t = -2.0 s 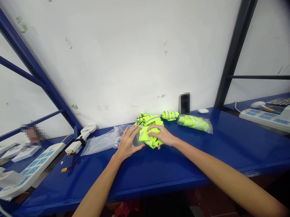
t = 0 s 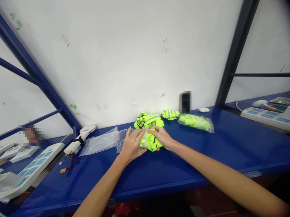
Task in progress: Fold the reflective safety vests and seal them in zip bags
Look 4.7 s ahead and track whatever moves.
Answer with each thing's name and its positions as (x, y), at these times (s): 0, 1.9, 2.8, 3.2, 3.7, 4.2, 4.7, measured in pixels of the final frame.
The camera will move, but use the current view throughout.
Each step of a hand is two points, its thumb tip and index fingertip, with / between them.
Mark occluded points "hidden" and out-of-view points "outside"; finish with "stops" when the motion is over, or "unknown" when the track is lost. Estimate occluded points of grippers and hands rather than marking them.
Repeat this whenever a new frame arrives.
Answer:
neon yellow reflective vest: (149, 140) (136, 143) (131, 144) (134, 148) (135, 153) stops
clear zip bag: (129, 141) (134, 145) (129, 146) (134, 150) (135, 154) stops
left hand: (146, 146)/(146, 131) (155, 153)/(155, 131) (153, 144)/(147, 128) (148, 138)/(147, 126) (144, 132)/(140, 142) (145, 138)/(143, 140) (143, 134)/(143, 140)
right hand: (147, 130)/(150, 132) (144, 145)/(140, 141) (146, 142)/(147, 145) (146, 138)/(145, 142) (146, 137)/(147, 139) (148, 140)/(148, 138) (144, 140)/(145, 143)

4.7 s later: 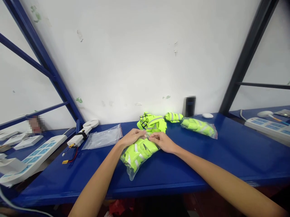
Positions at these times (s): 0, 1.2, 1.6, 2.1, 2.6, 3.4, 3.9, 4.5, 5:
left hand: (147, 133)/(146, 140) (148, 133)/(148, 139) (148, 134)/(147, 139) (151, 137)/(149, 140) (149, 140)/(148, 142) (148, 142)/(149, 145) stops

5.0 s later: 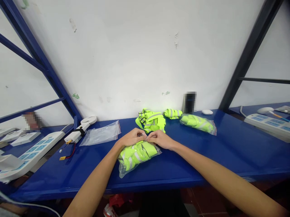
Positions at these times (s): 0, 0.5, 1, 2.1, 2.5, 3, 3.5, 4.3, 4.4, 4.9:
neon yellow reflective vest: (137, 154) (138, 154) (139, 143) (144, 139) (143, 140) (144, 140) (145, 140) (146, 140) stops
clear zip bag: (137, 156) (138, 155) (138, 144) (143, 139) (143, 139) (143, 139) (144, 140) (146, 140) stops
left hand: (148, 138)/(148, 141) (149, 138)/(147, 142) (140, 124)/(141, 128) (146, 128)/(145, 127) (149, 127)/(150, 125) (147, 125)/(146, 125) (148, 126)/(148, 126) (151, 127)/(151, 127) (151, 127)/(151, 127) (148, 126)/(153, 128)
right hand: (147, 141)/(147, 143) (148, 140)/(148, 143) (152, 127)/(152, 127) (152, 129)/(154, 135) (150, 129)/(151, 131) (152, 126)/(150, 128) (152, 127)/(150, 128) (152, 128)/(151, 129) (153, 128)/(152, 130) (154, 128)/(156, 133)

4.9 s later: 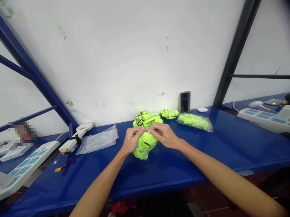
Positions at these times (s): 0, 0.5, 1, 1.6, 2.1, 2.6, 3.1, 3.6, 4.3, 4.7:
neon yellow reflective vest: (144, 145) (155, 155) (155, 161) (156, 173) (196, 140) (198, 136) stops
clear zip bag: (144, 144) (156, 154) (156, 160) (157, 173) (196, 140) (200, 137) stops
neon yellow reflective vest: (150, 119) (150, 119) (150, 119) (150, 119) (150, 119) (150, 119) (142, 130) (149, 138) (146, 143) (145, 142)
left hand: (145, 129)/(150, 131) (159, 139)/(164, 141) (169, 146)/(165, 146) (174, 162)/(161, 152) (116, 133)/(113, 129) (116, 130)/(115, 126) (120, 128)/(120, 123) (143, 130)/(143, 121) (144, 137)/(144, 135) (142, 134)/(142, 131)
right hand: (151, 131)/(154, 135) (177, 150)/(178, 154) (175, 147)/(178, 150) (176, 165)/(186, 174) (214, 145)/(222, 154) (174, 130)/(177, 132) (154, 125)/(152, 121) (153, 121)/(152, 124) (154, 124)/(150, 119) (149, 129)/(145, 129)

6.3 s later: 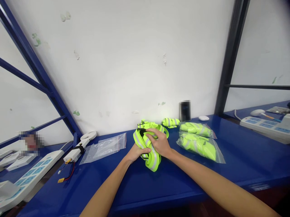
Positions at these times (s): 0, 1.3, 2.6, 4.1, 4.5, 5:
left hand: (151, 149)/(151, 137) (145, 145)/(140, 128) (144, 143)/(139, 132) (137, 140)/(132, 128) (151, 143)/(149, 133) (148, 142)/(139, 133)

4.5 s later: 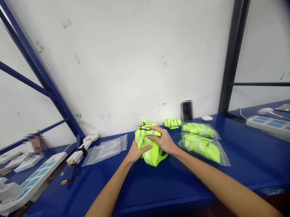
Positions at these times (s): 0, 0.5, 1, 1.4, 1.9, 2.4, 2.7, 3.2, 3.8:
neon yellow reflective vest: (150, 146) (149, 146) (151, 146) (151, 149) (151, 148) (152, 147) (151, 148) (148, 153) (142, 160)
left hand: (152, 145)/(150, 134) (149, 144)/(140, 135) (145, 141)/(146, 132) (145, 140)/(136, 128) (148, 143)/(146, 133) (148, 143)/(142, 129) (148, 142)/(142, 130) (144, 142)/(139, 129) (142, 144)/(139, 129)
right hand: (149, 136)/(146, 127) (151, 132)/(149, 131) (153, 129)/(151, 128) (150, 132)/(149, 130) (152, 131)/(153, 129) (153, 130)/(155, 124) (151, 133)/(151, 124) (145, 146)/(143, 129) (153, 143)/(142, 136)

